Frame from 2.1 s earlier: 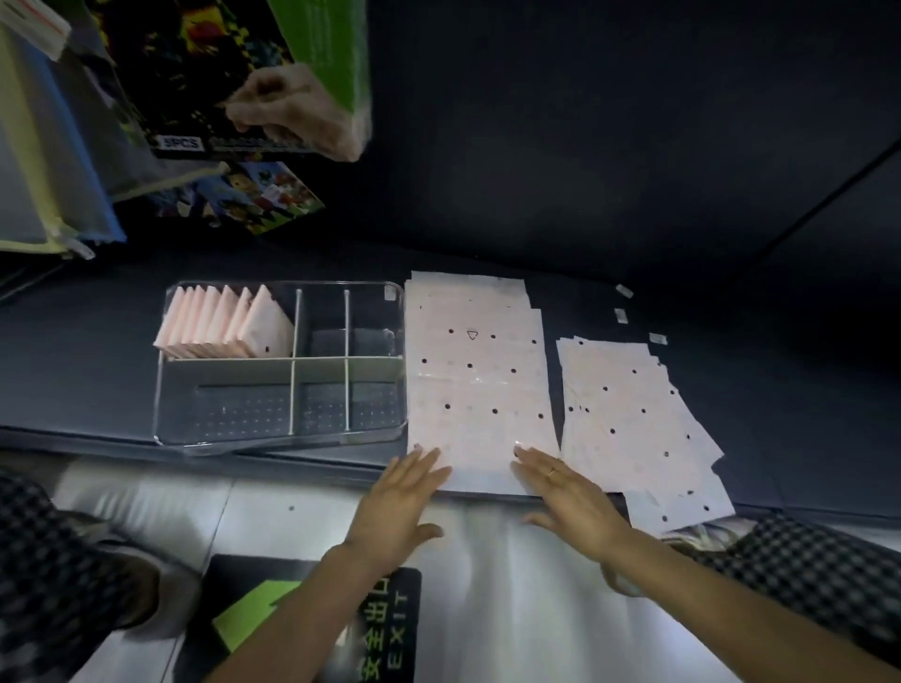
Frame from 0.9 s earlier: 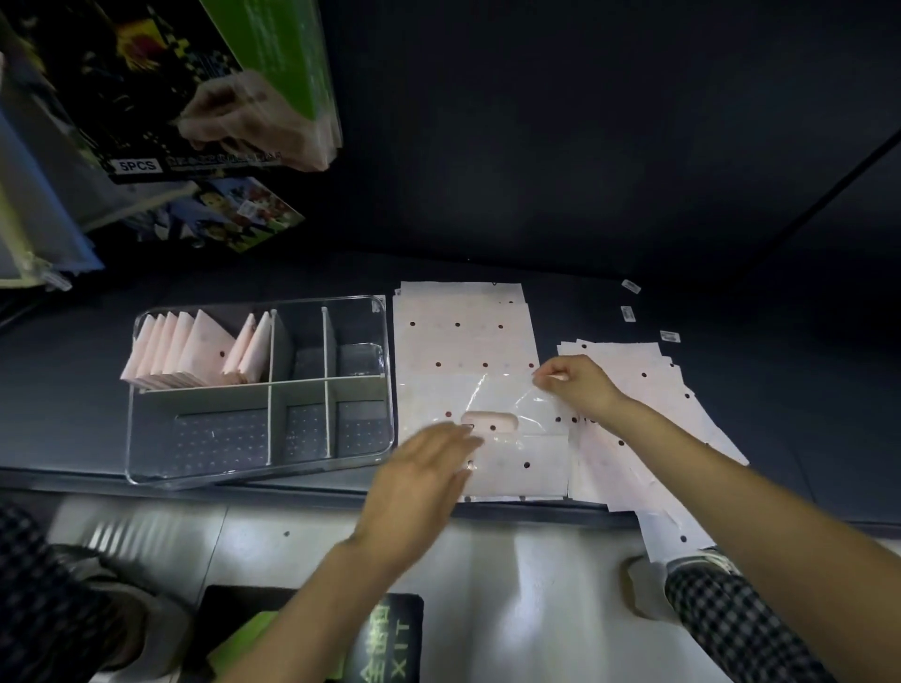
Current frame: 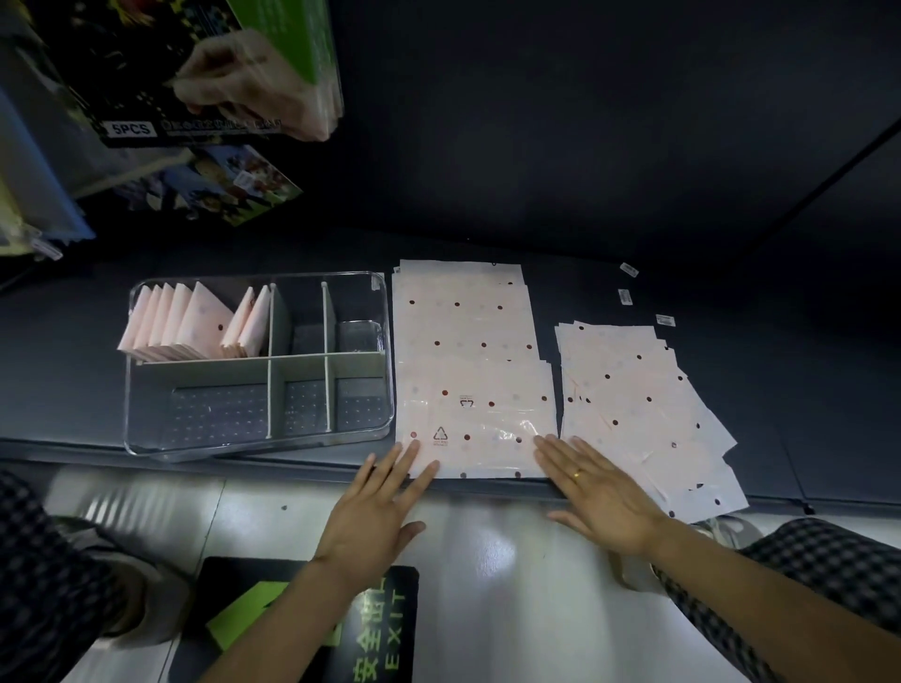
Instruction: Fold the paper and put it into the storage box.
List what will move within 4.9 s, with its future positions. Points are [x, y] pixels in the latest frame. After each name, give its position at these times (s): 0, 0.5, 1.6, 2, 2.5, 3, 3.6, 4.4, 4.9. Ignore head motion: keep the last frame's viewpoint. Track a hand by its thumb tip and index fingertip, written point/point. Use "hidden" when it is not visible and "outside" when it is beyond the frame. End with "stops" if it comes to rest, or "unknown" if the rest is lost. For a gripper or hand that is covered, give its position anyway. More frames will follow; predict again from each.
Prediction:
pink polka-dot plastic bag: [474, 420] [475, 415] [472, 433] [470, 437] [503, 410] [455, 447] [438, 417] [427, 456] [437, 445]
left hand: [419, 540]/[426, 471] [429, 496]/[430, 448] [435, 463]/[449, 430] [446, 524]/[453, 462] [452, 458]/[458, 448] [441, 418]/[470, 425] [387, 421]/[401, 416] [393, 400]/[415, 415] [394, 442]/[399, 441]
right hand: [546, 507]/[545, 455] [497, 469]/[502, 463] [480, 436]/[469, 391] [465, 434]/[473, 407] [500, 404]/[498, 399] [451, 413]/[448, 400] [454, 420]/[446, 420] [479, 410]/[451, 426] [459, 389]/[450, 409]

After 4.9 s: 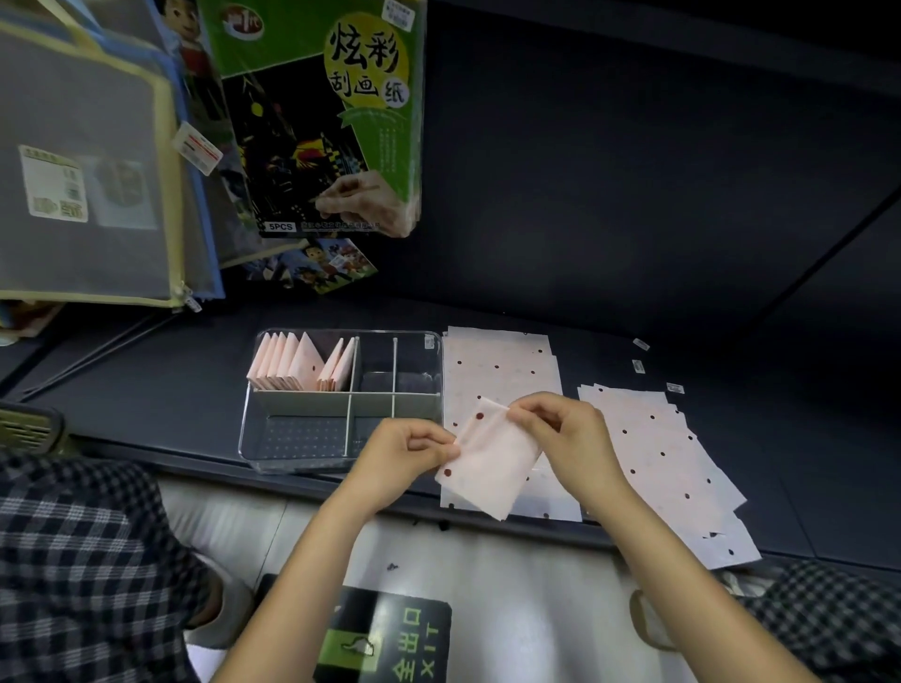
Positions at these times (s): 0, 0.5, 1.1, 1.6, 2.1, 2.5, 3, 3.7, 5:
pink polka-dot plastic bag: [489, 458] [433, 414] [353, 351] [317, 360] [328, 368] stops
pink polka-dot plastic bag: [504, 391] [504, 391] [504, 391] [504, 391] [504, 391] [509, 434] [519, 454] [511, 448] [507, 445]
left hand: [458, 451]/[462, 449] [390, 389]/[399, 386] [336, 387]/[323, 363] [322, 386]/[325, 366] [370, 386]/[377, 369] [431, 481]/[437, 446] [432, 419]/[438, 403] [513, 517]/[511, 465] [492, 511]/[495, 478]
right hand: [510, 411]/[505, 421] [460, 406]/[457, 416] [371, 340]/[368, 345] [307, 353]/[314, 373] [487, 452]/[488, 428] [552, 565]/[532, 530] [552, 451]/[551, 456] [525, 476]/[517, 451] [528, 468]/[527, 474]

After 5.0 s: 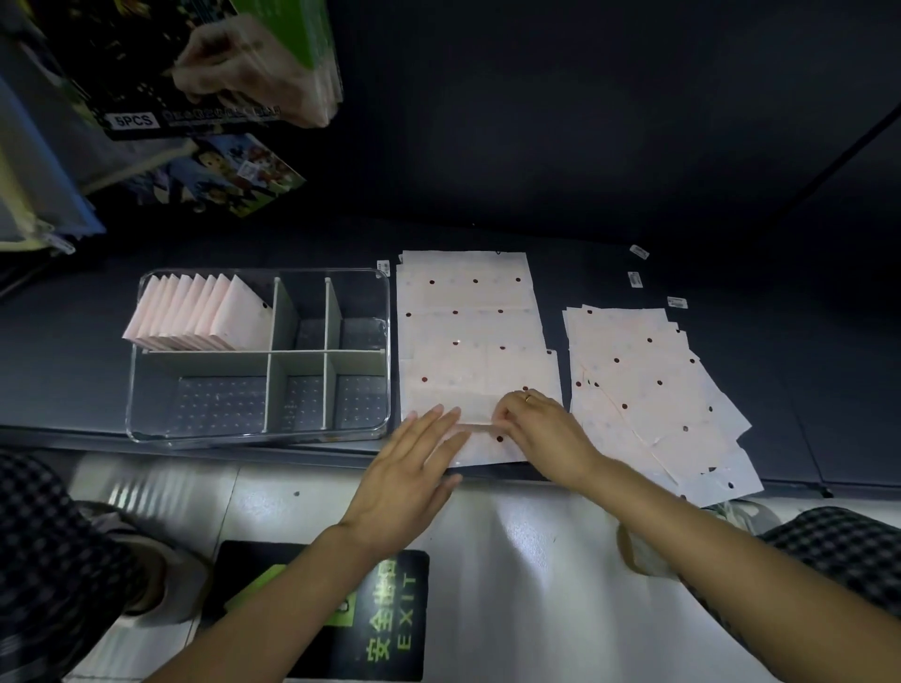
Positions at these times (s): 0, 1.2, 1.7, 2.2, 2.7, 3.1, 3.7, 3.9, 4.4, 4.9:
pink polka-dot plastic bag: [476, 391] [482, 390] [462, 410] [457, 416] [446, 447] [418, 459] [416, 387] [379, 382] [262, 287] [247, 293]
left hand: [458, 472]/[461, 433] [475, 449]/[468, 408] [436, 414]/[445, 413] [403, 411]/[419, 403] [398, 380]/[423, 397] [410, 394]/[422, 409] [377, 410]/[380, 390] [339, 396]/[340, 380] [260, 356]/[239, 328] [253, 357]/[214, 317]
right hand: [502, 416]/[501, 423] [482, 385]/[497, 381] [459, 404]/[456, 391] [474, 409]/[464, 396] [480, 413]/[484, 420] [450, 401]/[429, 389] [449, 358]/[435, 360] [417, 366]/[408, 372] [291, 270]/[298, 272] [268, 282]/[265, 278]

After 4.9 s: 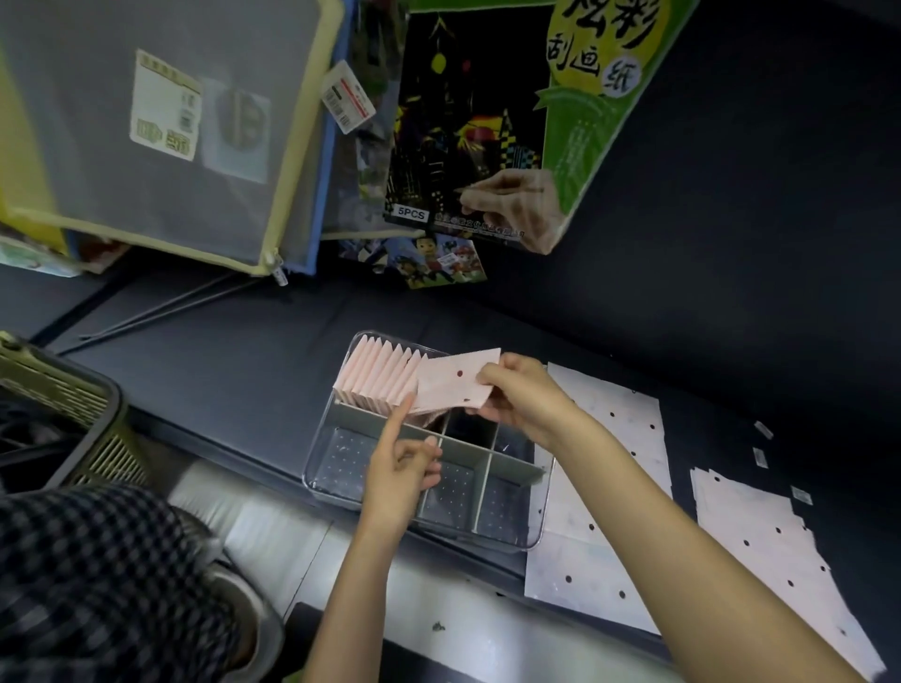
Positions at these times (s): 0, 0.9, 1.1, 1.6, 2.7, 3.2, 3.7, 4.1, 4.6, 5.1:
pink polka-dot plastic bag: [455, 382] [420, 390] stops
pink polka-dot plastic bag: [598, 493] [598, 493] [598, 493] [605, 507] [604, 526] [599, 531] [597, 523] [606, 526] [596, 546] [590, 547]
left hand: [434, 440]/[413, 391] [431, 438]/[421, 397] [448, 436]/[453, 407] [535, 553]/[548, 516] [593, 600]/[593, 540] [575, 621]/[579, 549] [558, 620]/[557, 545] [586, 619]/[595, 581] [571, 653]/[576, 583] [578, 630]/[578, 560]
right hand: [477, 378]/[475, 374] [467, 372]/[458, 382] [578, 489]/[572, 490] [611, 642]/[609, 628] [619, 451]/[612, 441] [657, 636]/[648, 584] [608, 572]/[606, 561] [623, 562]/[621, 559] [610, 528]/[607, 504] [587, 537]/[597, 527]

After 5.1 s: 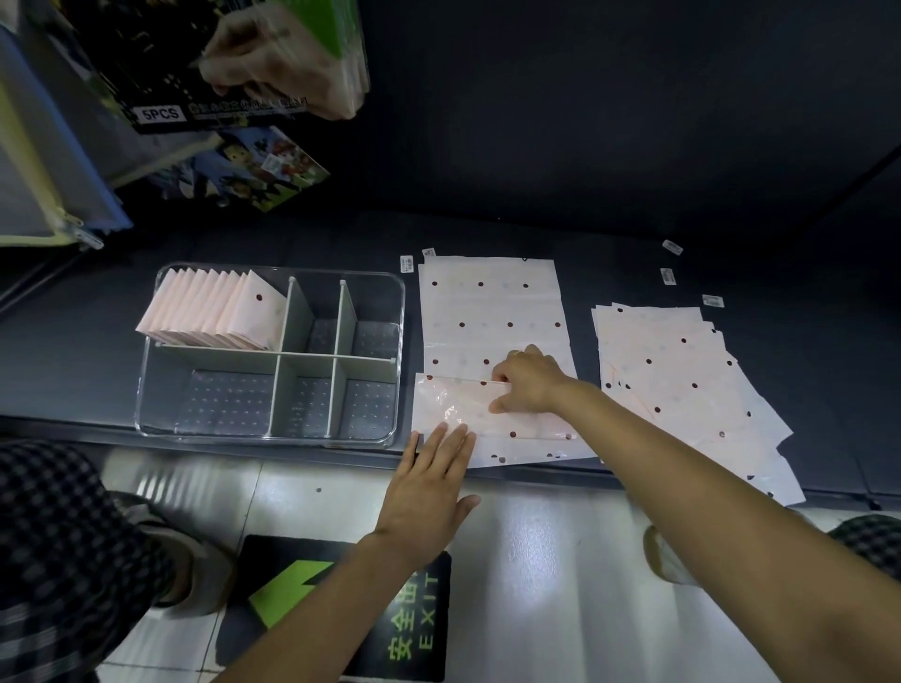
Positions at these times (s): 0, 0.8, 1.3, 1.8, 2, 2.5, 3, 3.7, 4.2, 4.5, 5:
pink polka-dot plastic bag: [493, 410] [481, 409] [467, 448] [470, 428] [466, 414] [440, 409] [364, 379] [281, 297] [260, 309] stops
left hand: [479, 485]/[470, 425] [445, 407]/[424, 376] [438, 404]/[433, 389] [449, 419]/[460, 409] [445, 402]/[465, 389] [417, 403]/[421, 406] [328, 356]/[334, 360] [264, 342]/[247, 311] [266, 355]/[270, 345] [260, 355]/[254, 330] [393, 419]/[406, 407]
right hand: [487, 402]/[499, 391] [500, 388]/[519, 342] [494, 407]/[488, 397] [503, 374]/[499, 379] [478, 390]/[479, 387] [463, 401]/[459, 395] [386, 340]/[389, 355] [305, 270]/[305, 277] [249, 291]/[276, 294] [273, 283]/[290, 296] [515, 522]/[505, 460]

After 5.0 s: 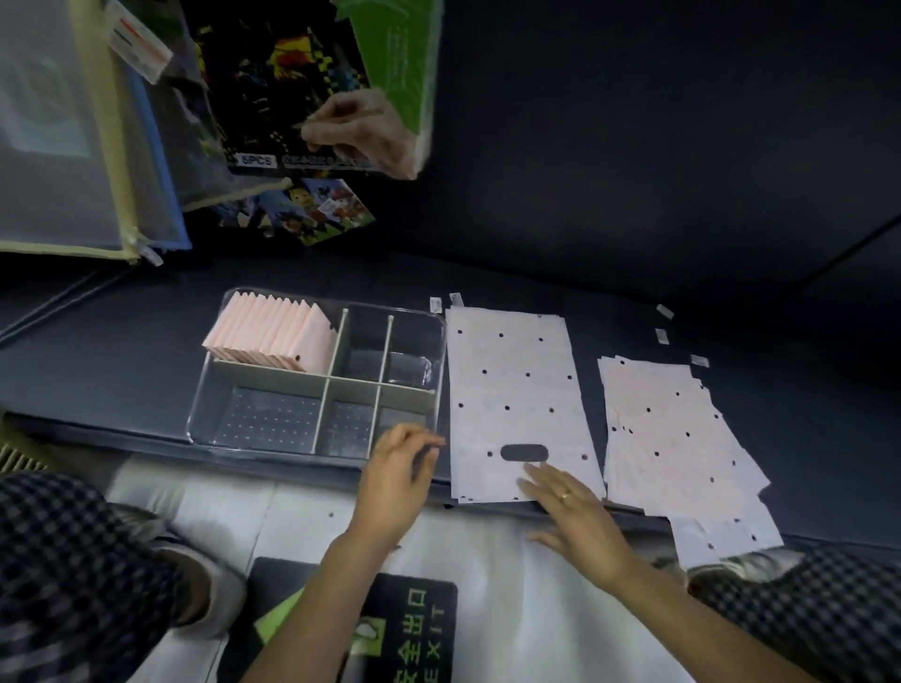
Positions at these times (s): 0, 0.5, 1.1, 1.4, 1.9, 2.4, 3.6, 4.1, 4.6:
pink polka-dot plastic bag: [518, 404] [519, 421] [520, 422] [518, 422] [517, 424] [514, 423] [504, 447] [523, 428] [513, 443]
left hand: [434, 446]/[445, 435] [438, 437]/[451, 428] [518, 499]/[514, 457] [518, 514]/[501, 478] [478, 524]/[465, 457] [485, 501]/[474, 450] [503, 524]/[495, 463] [494, 463]/[498, 455] [496, 437]/[503, 442]
right hand: [532, 553]/[524, 493] [544, 504]/[541, 507] [525, 361]/[519, 361] [514, 445]/[506, 424] [593, 499]/[595, 471] [529, 478]/[536, 476] [508, 443]/[511, 415] [525, 423]/[534, 422] [534, 436]/[520, 435]

